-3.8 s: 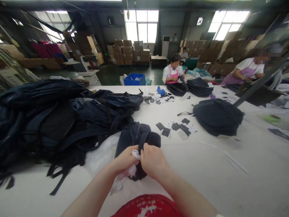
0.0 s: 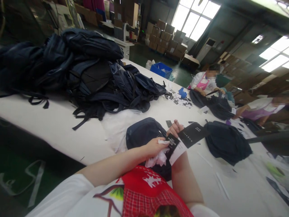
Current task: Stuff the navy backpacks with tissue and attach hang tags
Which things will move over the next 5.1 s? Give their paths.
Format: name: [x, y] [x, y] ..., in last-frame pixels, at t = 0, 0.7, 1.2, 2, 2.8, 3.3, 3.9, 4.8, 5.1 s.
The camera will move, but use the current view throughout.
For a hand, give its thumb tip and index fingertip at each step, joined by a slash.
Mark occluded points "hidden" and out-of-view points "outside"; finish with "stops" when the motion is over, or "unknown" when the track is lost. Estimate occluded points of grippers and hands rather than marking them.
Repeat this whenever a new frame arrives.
navy backpack: [147, 142] [147, 142] [147, 142] [147, 142] [147, 142] [147, 142] [147, 142] [166, 143] [164, 141]
black and white hang tag set: [183, 142] [154, 147] [153, 141] [164, 159] [176, 170] [185, 189] [178, 185] [186, 178] [190, 178]
white tissue wad: [158, 157] [145, 142] [143, 141] [156, 155] [164, 165] [174, 179] [164, 175] [162, 166] [162, 163]
left hand: [173, 145]/[166, 146] [148, 145]/[146, 144] [150, 143]/[148, 136] [163, 160]/[161, 158] [177, 171]/[170, 166] [190, 187]/[181, 185] [174, 178]/[173, 176] unknown
right hand: [178, 123]/[174, 123] [168, 146]/[168, 147] [152, 146]/[154, 149] [179, 182]/[173, 182] [200, 172]/[200, 173] [218, 184]/[208, 174] [177, 171]/[174, 175] [175, 164]/[176, 157] [173, 162]/[174, 159]

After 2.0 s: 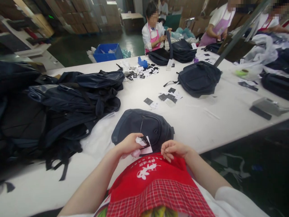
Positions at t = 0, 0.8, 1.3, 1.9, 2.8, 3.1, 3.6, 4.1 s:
black and white hang tag set: [145, 144] [160, 144] [177, 149] [177, 146] [177, 138] [180, 135] [165, 145] [173, 144]
white tissue wad: [137, 146] [149, 147] [166, 149] [161, 149] [154, 145] [152, 143] [145, 147] [140, 144]
left hand: [146, 145]/[144, 144] [162, 143]/[157, 143] [180, 144]/[176, 147] [170, 144]/[170, 143] unknown
right hand: [167, 152]/[163, 155] [182, 128]/[183, 127] [200, 125]/[190, 123] [172, 136]/[172, 139] [164, 135]/[162, 128] [162, 135]/[162, 131] [161, 148]/[159, 135] [172, 144]/[171, 144]

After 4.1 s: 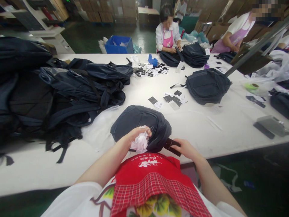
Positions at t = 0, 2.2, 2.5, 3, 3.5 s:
navy backpack: [141, 127] [219, 87] [202, 107] stops
black and white hang tag set: [173, 146] [239, 102] [212, 138] stops
white tissue wad: [141, 141] [122, 140] [132, 140] [132, 152] [135, 153]
left hand: [149, 131]/[151, 132] [124, 127]/[128, 124] [134, 132]/[137, 125] [125, 157]/[129, 152] [137, 153]/[138, 145]
right hand: [172, 146]/[170, 146] [240, 75]/[245, 74] [145, 132]/[144, 129] [148, 125]/[148, 126] [135, 137]/[136, 134]

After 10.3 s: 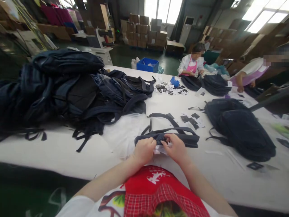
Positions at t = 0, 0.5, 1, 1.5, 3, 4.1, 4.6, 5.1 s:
navy backpack: [166, 140] [172, 138] [175, 136] [179, 134] [169, 139] [165, 152] [164, 156] [147, 159]
white tissue wad: [156, 149] [156, 148] [160, 151] [175, 141] [177, 140] hidden [159, 158] [130, 152]
small white tissue piece: [168, 143] [170, 146] [172, 143] hidden [194, 142] [178, 150] hidden hidden
left hand: [152, 148]/[152, 147] [156, 144]/[155, 145] [161, 146]/[159, 146] [172, 136]/[173, 135] [183, 133]/[180, 132] unknown
right hand: [163, 141]/[164, 137] [169, 143]/[165, 138] [172, 143]/[169, 138] [176, 145]/[173, 142] [197, 136]/[196, 138] [179, 148]/[174, 142] unknown

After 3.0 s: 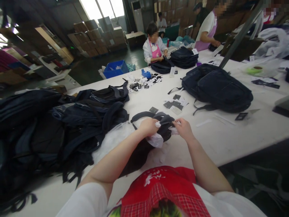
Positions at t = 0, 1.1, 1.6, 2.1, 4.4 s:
navy backpack: [149, 139] [145, 158] [137, 168] [118, 182] [111, 163]
white tissue wad: [156, 136] hidden [133, 172] [94, 187] [80, 198]
small white tissue piece: [174, 128] [156, 149] hidden hidden hidden
right hand: [174, 122]/[175, 124] [156, 147]/[150, 142] unknown

